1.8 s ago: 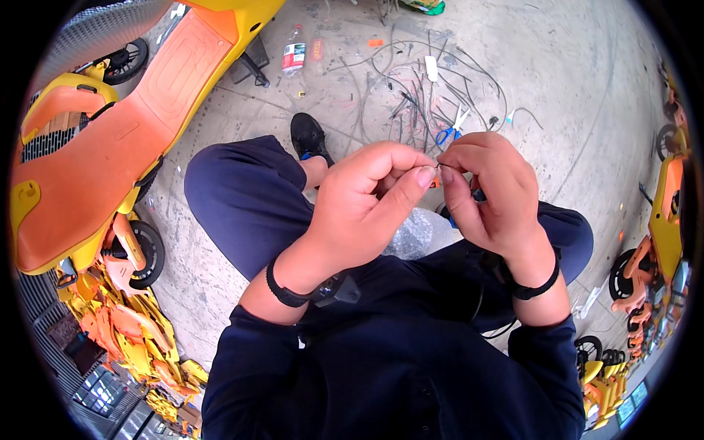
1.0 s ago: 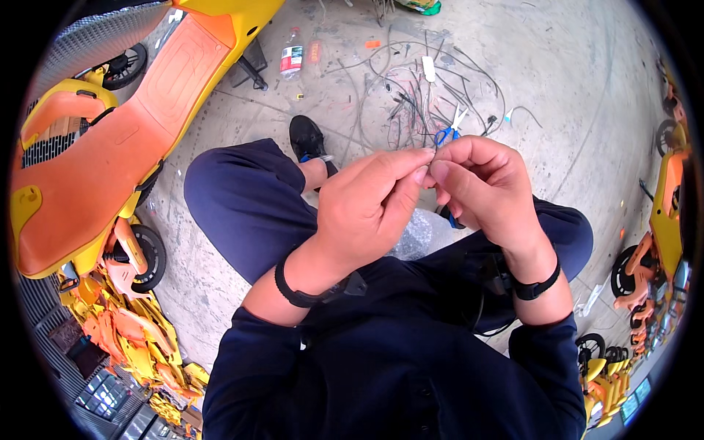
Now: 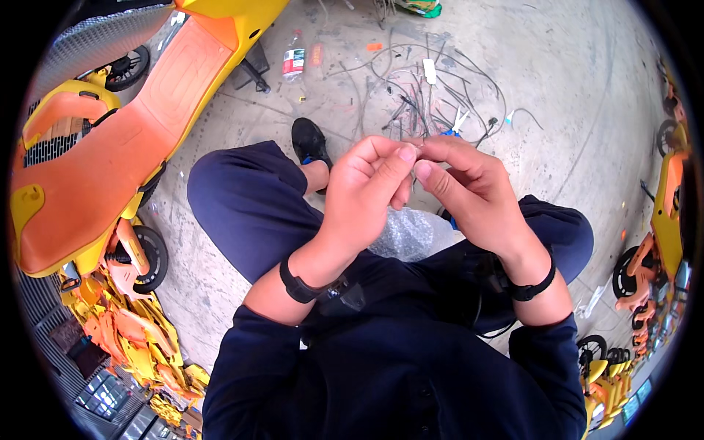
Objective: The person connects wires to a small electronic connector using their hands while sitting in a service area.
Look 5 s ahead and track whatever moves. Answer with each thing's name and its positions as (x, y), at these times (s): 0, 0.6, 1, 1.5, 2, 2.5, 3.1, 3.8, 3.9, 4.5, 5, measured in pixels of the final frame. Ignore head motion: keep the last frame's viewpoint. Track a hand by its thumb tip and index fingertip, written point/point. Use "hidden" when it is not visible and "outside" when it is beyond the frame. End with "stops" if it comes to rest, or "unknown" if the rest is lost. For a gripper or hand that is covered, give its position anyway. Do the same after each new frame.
thin black wire with small white connectors: (418, 154) (429, 181) (428, 183) (430, 186) (435, 181) (482, 165) (497, 152) (458, 188) (459, 188) (446, 179) (463, 180)
left hand: (405, 150)/(412, 158) (422, 175)/(439, 152) (406, 185)/(412, 172) (406, 181)/(411, 168) (425, 180)/(427, 159) (394, 179)/(397, 167) (366, 167)/(362, 162) (446, 189)/(450, 177) (447, 188)/(451, 177) (431, 171)/(432, 164) (449, 188)/(454, 174)
right hand: (422, 169)/(410, 150) (437, 193)/(423, 190) (443, 190)/(429, 199) (446, 201)/(431, 197) (459, 190)/(445, 180) (577, 170)/(563, 166) (661, 179)/(658, 174) (474, 199)/(465, 190) (474, 199)/(465, 189) (464, 191)/(459, 181) (478, 189)/(471, 182)

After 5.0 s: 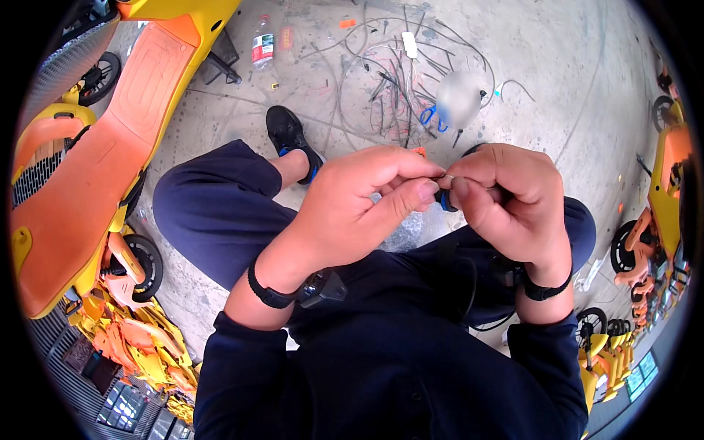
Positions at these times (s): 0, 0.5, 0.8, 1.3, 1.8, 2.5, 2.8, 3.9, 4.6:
thin black wire with small white connectors: (447, 177) (432, 190) (433, 213) (443, 194) (430, 187) (423, 184) (429, 197) (428, 221) (430, 203)
left hand: (429, 188)/(435, 170) (403, 180)/(426, 166) (390, 194)/(415, 176) (424, 203)/(434, 178) (411, 181)/(421, 172) (415, 183)/(411, 175) (422, 197)/(404, 187) (386, 188)/(409, 209) (407, 209)/(414, 197)
right hand: (464, 185)/(456, 179) (449, 202)/(427, 230) (447, 215)/(422, 239) (445, 203)/(437, 198) (438, 193)/(438, 188) (439, 199)/(436, 197) (443, 203)/(440, 203) (445, 227)/(437, 240) (448, 206)/(430, 223)

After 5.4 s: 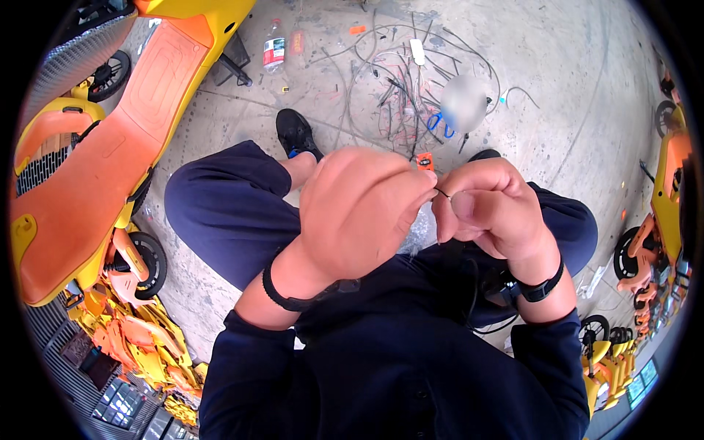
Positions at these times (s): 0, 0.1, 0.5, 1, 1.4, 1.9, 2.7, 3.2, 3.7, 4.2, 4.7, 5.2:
thin black wire with small white connectors: (442, 192) (439, 199) (433, 205) (435, 204) (438, 218) (436, 188) (427, 185) (425, 192) (426, 197) (427, 183) (423, 184) (430, 194)
left hand: (422, 187)/(426, 177) (426, 190)/(425, 177) (418, 215)/(416, 206) (405, 196)/(417, 185) (406, 204)/(418, 198) (415, 203)/(421, 178) (404, 192)/(419, 180) (407, 201)/(415, 186) (410, 200)/(414, 194) (408, 185)/(418, 175) (406, 186)/(412, 178) (426, 198)/(414, 193)
right hand: (455, 208)/(442, 235) (449, 211)/(441, 230) (457, 210)/(448, 214) (449, 211)/(422, 233) (451, 228)/(435, 245) (447, 209)/(437, 210) (434, 204)/(449, 205) (438, 208)/(443, 208) (440, 219)/(441, 221) (437, 198)/(436, 189) (433, 199)/(439, 201) (445, 208)/(445, 212)

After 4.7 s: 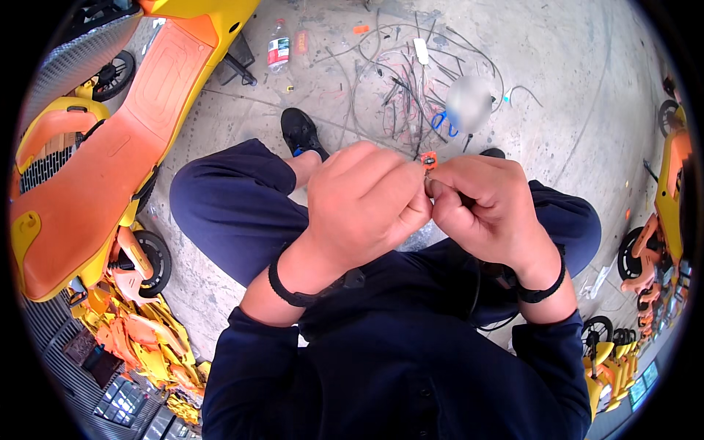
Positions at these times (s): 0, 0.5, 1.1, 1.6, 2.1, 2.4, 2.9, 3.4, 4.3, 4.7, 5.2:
thin black wire with small white connectors: (427, 179) (433, 189) (432, 215) (431, 220) (423, 208) (431, 212) (432, 225) (432, 232) (428, 208) (422, 226) (433, 235)
left hand: (409, 182)/(415, 173) (429, 193)/(418, 188) (422, 201)/(412, 221) (406, 199)/(409, 222) (424, 211)/(403, 210) (426, 208)/(409, 206) (420, 209)/(412, 236) (421, 218)/(410, 231) (424, 208)/(404, 212) (406, 211)/(404, 240) (423, 225)/(407, 234)
right hand: (436, 194)/(442, 196) (448, 203)/(448, 208) (444, 219)/(435, 238) (449, 225)/(436, 240) (439, 222)/(432, 222) (440, 222)/(434, 225) (440, 232)/(436, 248) (442, 234)/(435, 246) (434, 218)/(431, 214) (435, 227)/(421, 234) (438, 229)/(431, 230)

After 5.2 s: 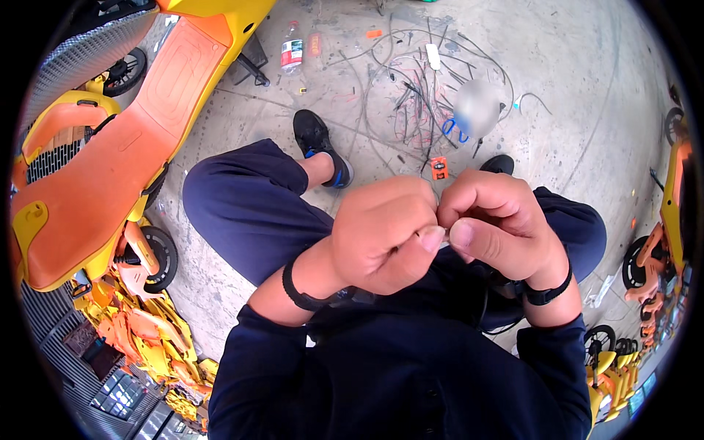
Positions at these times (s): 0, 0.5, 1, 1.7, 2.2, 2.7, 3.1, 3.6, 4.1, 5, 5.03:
thin black wire with small white connectors: (445, 236) (439, 201) (427, 194) (436, 212) (434, 192) (430, 209) (436, 223) (440, 208) (435, 202) (440, 199) (439, 196)
left hand: (436, 226)/(420, 235) (451, 217)/(429, 193) (423, 193)/(417, 184) (427, 205)/(421, 202) (431, 201)/(425, 179) (426, 203)/(419, 189) (432, 211)/(424, 209) (438, 210)/(430, 196) (430, 197)/(426, 188) (435, 199)/(428, 185) (435, 199)/(427, 182)
right hand: (451, 231)/(443, 231) (447, 213)/(441, 205) (440, 204)/(433, 197) (453, 222)/(441, 226) (443, 206)/(438, 197) (447, 212)/(435, 208) (454, 227)/(441, 235) (456, 212)/(448, 212) (453, 205)/(443, 205) (449, 202)/(446, 194) (446, 195)/(445, 188)

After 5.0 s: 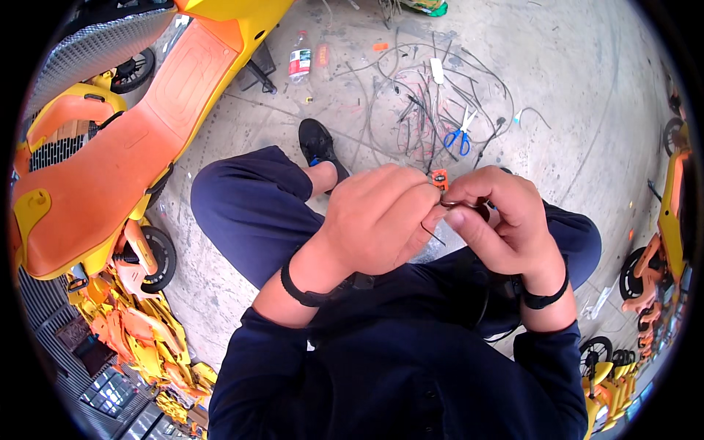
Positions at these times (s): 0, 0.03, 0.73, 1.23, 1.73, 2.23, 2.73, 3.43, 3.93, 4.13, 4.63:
thin black wire with small white connectors: (443, 206) (442, 203) (443, 178) (447, 195) (437, 191) (436, 213) (443, 227) (446, 222) (443, 202) (447, 220) (456, 218)
left hand: (439, 206)/(432, 193) (438, 206)/(431, 190) (427, 186)/(425, 173) (440, 195)/(440, 182) (450, 210)/(435, 185) (435, 220)/(421, 214) (433, 214)/(429, 236) (449, 239)/(438, 216) (438, 203)/(435, 198) (437, 215)/(434, 211) (447, 220)/(443, 214)
right hand: (451, 209)/(449, 202) (449, 203)/(447, 196) (464, 194)/(450, 190) (456, 217)/(442, 219) (451, 203)/(442, 198) (447, 226)/(442, 231) (458, 235)/(442, 248) (453, 221)/(456, 221) (456, 209)/(452, 207) (454, 219)/(451, 218) (476, 208)/(460, 223)

